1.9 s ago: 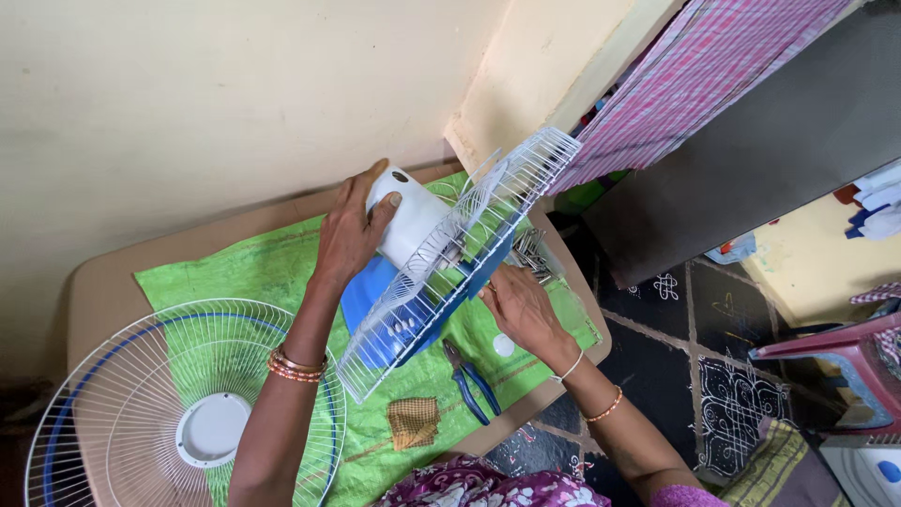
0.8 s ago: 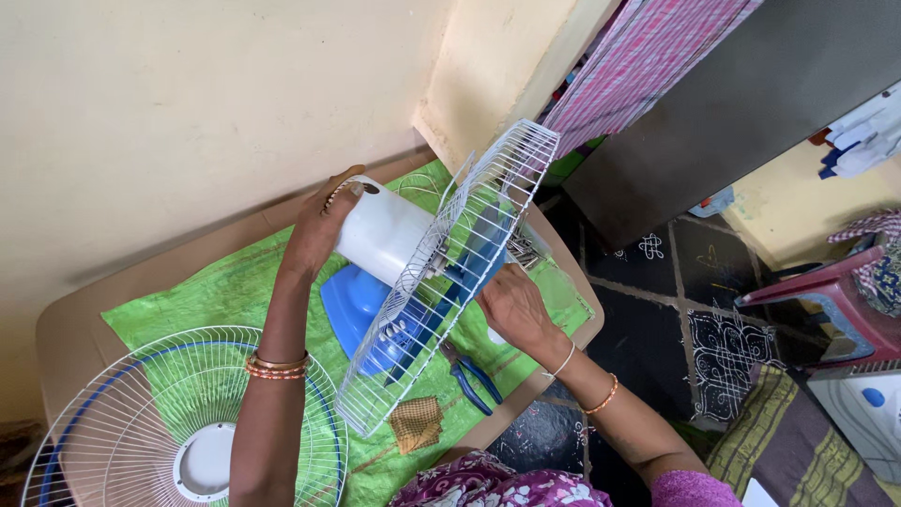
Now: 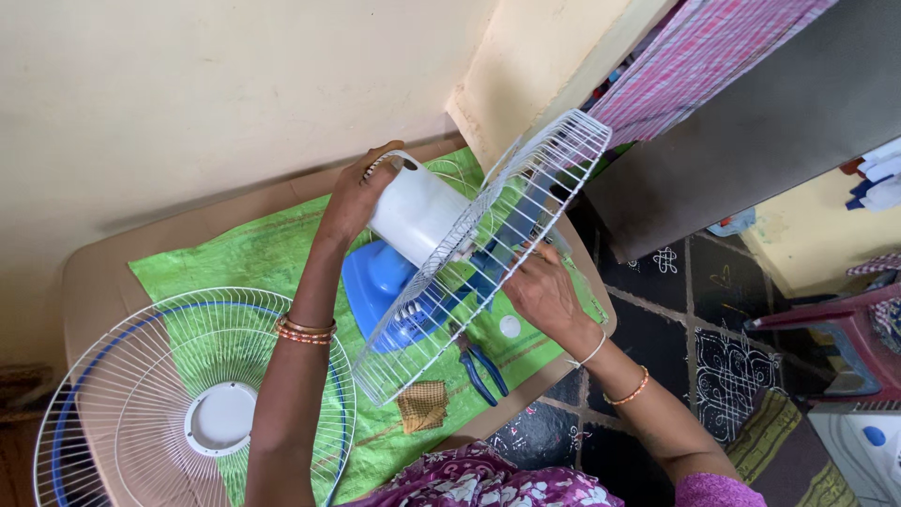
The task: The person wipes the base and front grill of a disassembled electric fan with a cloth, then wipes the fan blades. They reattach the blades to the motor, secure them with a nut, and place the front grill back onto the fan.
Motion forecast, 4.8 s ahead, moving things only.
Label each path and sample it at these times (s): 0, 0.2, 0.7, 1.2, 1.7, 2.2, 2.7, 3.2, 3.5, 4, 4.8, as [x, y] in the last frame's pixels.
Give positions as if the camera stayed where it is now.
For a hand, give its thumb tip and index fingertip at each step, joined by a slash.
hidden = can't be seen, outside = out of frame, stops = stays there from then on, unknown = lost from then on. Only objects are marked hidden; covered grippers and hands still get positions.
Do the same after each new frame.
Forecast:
white plastic blade nut: [510, 325] [510, 325] [510, 325] [510, 325] [510, 325] [527, 331] [539, 342] [528, 295] [521, 290] [520, 269] [516, 260]
blue fan blades: [491, 266] [497, 268] [496, 263] [510, 273] [511, 262] [511, 262] [511, 262] [511, 262] [507, 255] [501, 245] [511, 244]
white and blue table fan body with rear grill: [434, 237] [435, 237] [432, 234] [445, 228] [445, 228] [445, 228] [445, 228] [445, 228] [445, 228] [442, 219] [436, 223]
brown checked cloth: [422, 406] [422, 406] [422, 406] [422, 406] [422, 406] [434, 406] [444, 404] [442, 411] stops
left hand: [396, 164]/[400, 148] [392, 165]/[396, 150] [387, 163]/[391, 147] [345, 262]/[337, 238] [411, 454]/[400, 443] [468, 412]/[439, 390] [466, 403]/[443, 386] [525, 310]/[505, 287] [512, 289]/[486, 265] [504, 278]/[485, 255] [499, 289]/[501, 241]
right hand: [508, 278]/[508, 279] [512, 284]/[509, 274] [511, 281]/[512, 279] [515, 288]/[521, 273] [519, 350]/[508, 325] [532, 342]/[521, 322] [545, 343]/[537, 332] [563, 295]/[537, 279] [555, 298]/[534, 274] [536, 289]/[533, 262] [524, 278]/[529, 252]

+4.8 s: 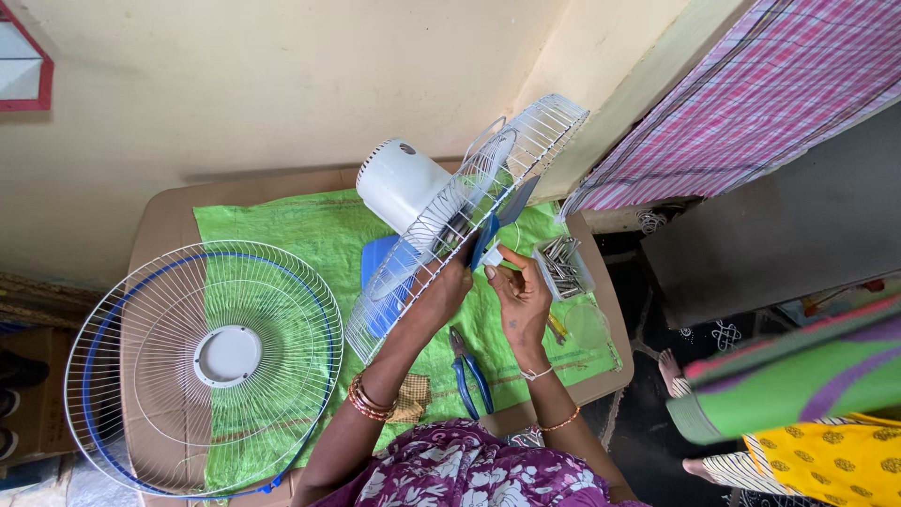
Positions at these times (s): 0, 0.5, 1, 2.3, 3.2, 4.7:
white plastic blade nut: [491, 256] [489, 257] [499, 256] [501, 260] [513, 256] [509, 255]
left hand: [464, 276]/[474, 232] [460, 277]/[468, 228] [461, 276]/[464, 229] [464, 273]/[460, 263] [466, 273]/[462, 261] [466, 273]/[467, 247]
right hand: [489, 271]/[501, 249] [499, 251]/[492, 266] [488, 272]/[503, 251] [507, 255]/[499, 260] [492, 272]/[512, 250] [493, 272]/[508, 252]

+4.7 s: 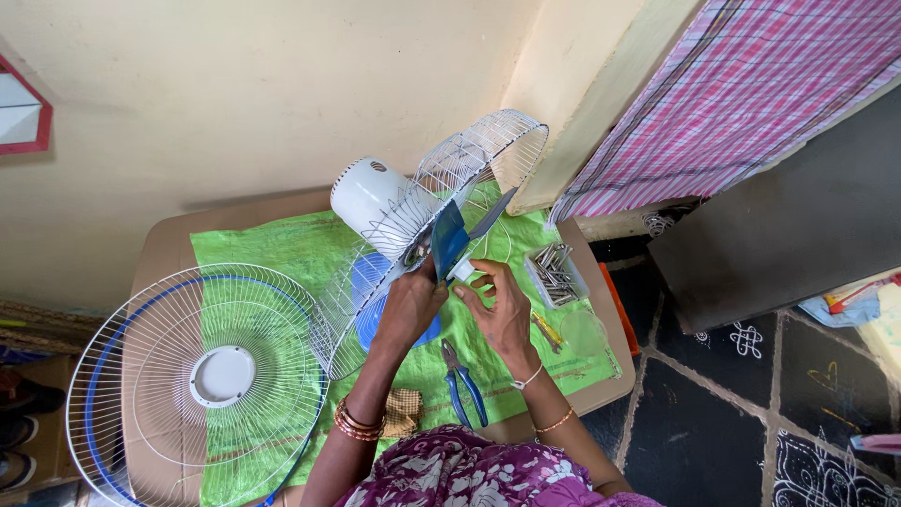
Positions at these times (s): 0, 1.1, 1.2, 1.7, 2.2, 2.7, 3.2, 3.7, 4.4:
blue fan blades: [452, 246] [461, 253] [465, 248] [452, 259] [456, 257] [455, 254] [455, 255] [458, 261] [455, 266]
left hand: [439, 288]/[439, 263] [445, 291]/[444, 250] [442, 286]/[443, 244] [420, 283]/[425, 244] [426, 290]/[428, 250] [438, 287]/[436, 245] [439, 289]/[437, 245] [438, 292]/[438, 247] [442, 299]/[447, 253]
right hand: [460, 286]/[476, 265] [492, 254]/[469, 290] [499, 259]/[474, 288] [469, 290]/[473, 281] [468, 276]/[471, 272] [454, 285]/[464, 271] [460, 283]/[465, 273] stops

